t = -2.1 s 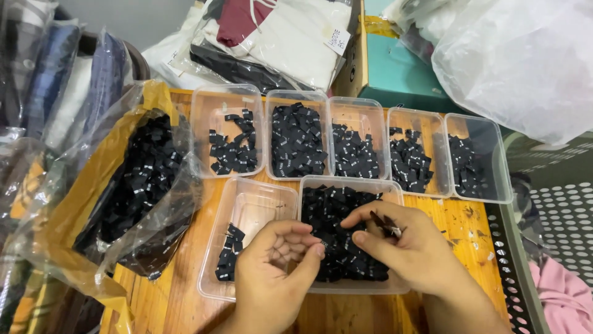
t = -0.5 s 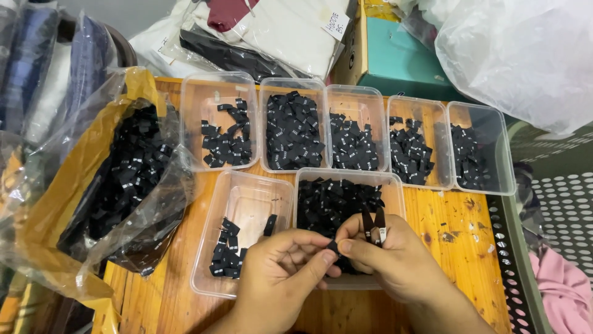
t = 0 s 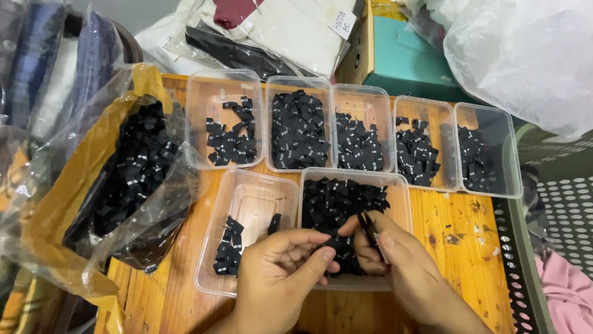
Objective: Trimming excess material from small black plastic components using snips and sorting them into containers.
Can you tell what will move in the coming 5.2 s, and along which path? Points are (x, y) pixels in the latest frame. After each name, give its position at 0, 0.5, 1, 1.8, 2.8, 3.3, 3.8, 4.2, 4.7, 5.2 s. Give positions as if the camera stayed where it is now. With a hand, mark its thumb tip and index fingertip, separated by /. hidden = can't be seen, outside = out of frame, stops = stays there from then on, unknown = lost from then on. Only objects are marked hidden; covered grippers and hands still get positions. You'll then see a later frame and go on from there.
black thread snips: (372, 236) (375, 238) (378, 236) (385, 225) (377, 252) (374, 253) (377, 250) (380, 248) (378, 246) (374, 246)
right hand: (383, 229)/(343, 236) (348, 252)/(343, 246) (349, 249)/(346, 254) (355, 238)/(352, 246) (342, 252)/(343, 256) (345, 252)/(338, 251) (345, 248)/(338, 247) (342, 255)/(338, 252) stops

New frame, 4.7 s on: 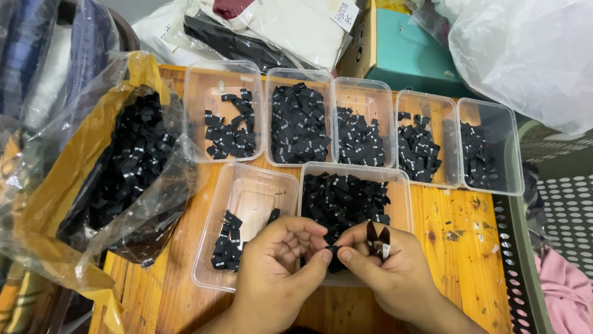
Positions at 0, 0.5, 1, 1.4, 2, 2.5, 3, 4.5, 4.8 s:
black thread snips: (379, 242) (375, 242) (379, 240) (379, 240) (350, 247) (334, 246) stops
small black label with white print: (333, 250) (334, 248) (331, 244) (331, 247) (320, 237) (314, 231) (316, 236) stops
left hand: (329, 254)/(325, 234) (330, 251)/(322, 231) (323, 246)/(312, 229) (333, 256)/(325, 232) (315, 243)/(315, 233) (308, 239)/(310, 231) (312, 242)/(311, 236) (314, 244)/(314, 240) (314, 245)/(314, 240)
right hand: (341, 251)/(338, 249) (342, 247)/(339, 251) (344, 247)/(340, 246) (342, 250)/(340, 250) (360, 250)/(328, 257) (344, 258)/(317, 242) (336, 263)/(317, 247) (336, 264)/(325, 261) (341, 261)/(328, 261)

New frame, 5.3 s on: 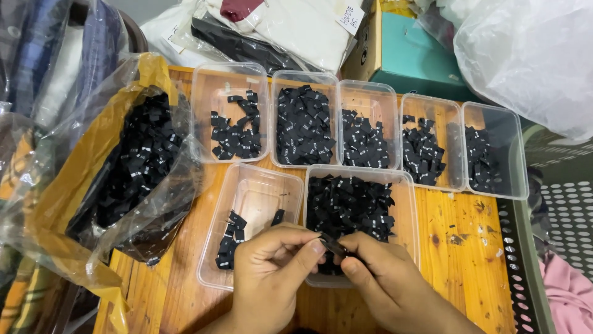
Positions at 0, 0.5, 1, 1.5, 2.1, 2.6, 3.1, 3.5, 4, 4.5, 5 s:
black thread snips: (339, 250) (341, 249) (340, 249) (339, 250) (341, 251) (341, 251) (341, 250) (341, 250) (345, 240) (369, 243) (382, 229)
small black label with white print: (322, 240) (323, 240) (322, 240) (322, 240) (322, 240) (323, 241) (324, 242) (325, 242) (327, 238) (341, 250) (343, 244)
left hand: (320, 245)/(321, 240) (321, 245)/(322, 240) (320, 246)/(321, 241) (322, 245)/(321, 241) (321, 246)/(322, 241) (320, 246)/(322, 241) (323, 247)/(324, 242) (324, 247)/(324, 246) (320, 245)/(322, 238) (348, 265)/(339, 236) (333, 255)/(335, 234)
right hand: (344, 261)/(330, 263) (346, 262)/(331, 257) (347, 263)/(331, 260) (345, 263)/(330, 258) (346, 264)/(334, 261) (347, 264)/(335, 265) (347, 264)/(337, 263) (347, 262)/(334, 262) (354, 254)/(338, 254) (352, 251)/(351, 255) (359, 239)/(359, 246)

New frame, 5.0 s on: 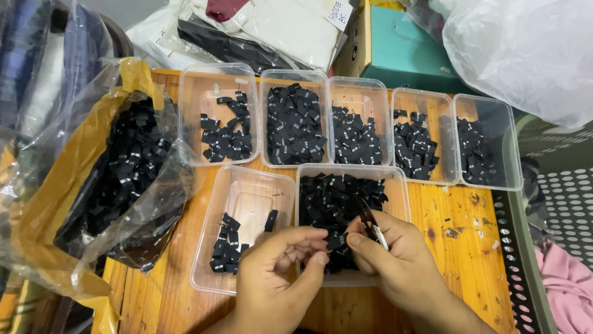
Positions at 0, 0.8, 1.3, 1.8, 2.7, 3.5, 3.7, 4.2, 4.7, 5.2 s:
black thread snips: (372, 226) (365, 252) (368, 243) (364, 247) (371, 234) (350, 240) (338, 244) (323, 246) stops
small black label with white print: (334, 243) (330, 263) (327, 259) (329, 268) (332, 252) (316, 237) (312, 234) (306, 237) stops
left hand: (324, 255)/(325, 234) (322, 261)/(318, 235) (324, 263)/(312, 232) (330, 280)/(319, 234) (328, 259)/(326, 245) (311, 244)/(311, 238) (306, 241)/(308, 235) (301, 245)/(302, 235) stops
right hand: (350, 237)/(351, 245) (338, 262)/(338, 260) (339, 254)/(338, 249) (336, 264)/(338, 266) (345, 245)/(337, 248) (355, 248)/(330, 240) (348, 253)/(326, 247) (330, 263)/(315, 252) stops

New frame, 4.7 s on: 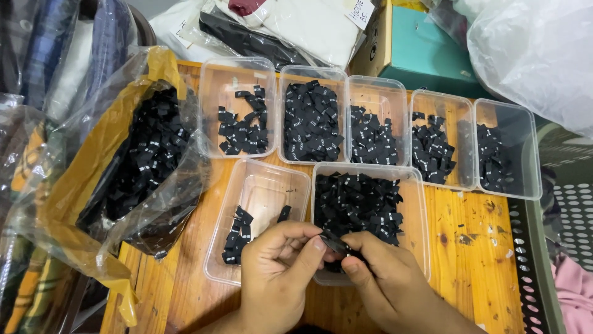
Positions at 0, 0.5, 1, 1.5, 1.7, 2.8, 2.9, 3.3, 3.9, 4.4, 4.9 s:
black thread snips: (341, 246) (340, 246) (341, 247) (342, 248) (343, 248) (349, 241) (351, 240) (352, 252) stops
small black label with white print: (324, 237) (325, 237) (324, 237) (325, 238) (326, 238) (335, 241) (334, 242) (334, 245) stops
left hand: (319, 243)/(322, 235) (320, 243)/(321, 235) (320, 243)/(322, 238) (321, 243)/(323, 238) (321, 244)/(323, 237) (332, 250)/(331, 237) (329, 247)/(331, 238) stops
right hand: (348, 263)/(334, 249) (346, 263)/(334, 251) (346, 262)/(332, 258) (348, 263)/(333, 257) (347, 262)/(334, 257) (361, 258)/(343, 251) (362, 259)/(349, 249) (358, 267)/(343, 251) stops

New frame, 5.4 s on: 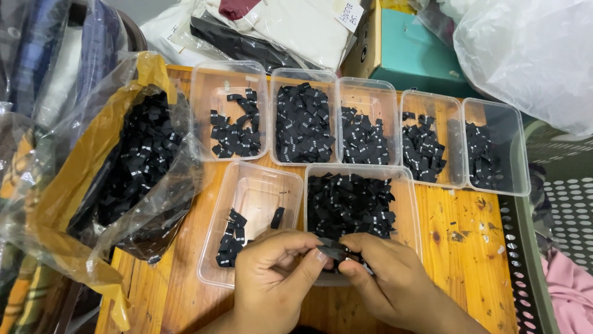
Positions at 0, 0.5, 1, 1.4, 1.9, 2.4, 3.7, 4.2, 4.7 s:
black thread snips: (341, 251) (341, 252) (346, 234) (360, 235) (340, 243) (339, 244) (338, 244) (341, 242) (367, 243)
small black label with white print: (323, 248) (323, 248) (328, 242) (328, 240) (324, 241) (322, 242) (321, 240) (324, 239) (330, 237)
left hand: (325, 250)/(327, 249) (324, 250)/(326, 250) (324, 248)/(325, 239) (329, 252)/(328, 232) (320, 248)/(323, 234) (322, 248)/(323, 236) (316, 247)/(320, 237) (317, 245)/(322, 236) (325, 248)/(327, 232)
right hand: (346, 267)/(338, 250) (346, 266)/(335, 251) (357, 248)/(345, 235) (364, 236)/(343, 239) (347, 260)/(334, 247) (346, 260)/(332, 251) (346, 260)/(334, 249) (351, 254)/(334, 248) (356, 246)/(344, 236)

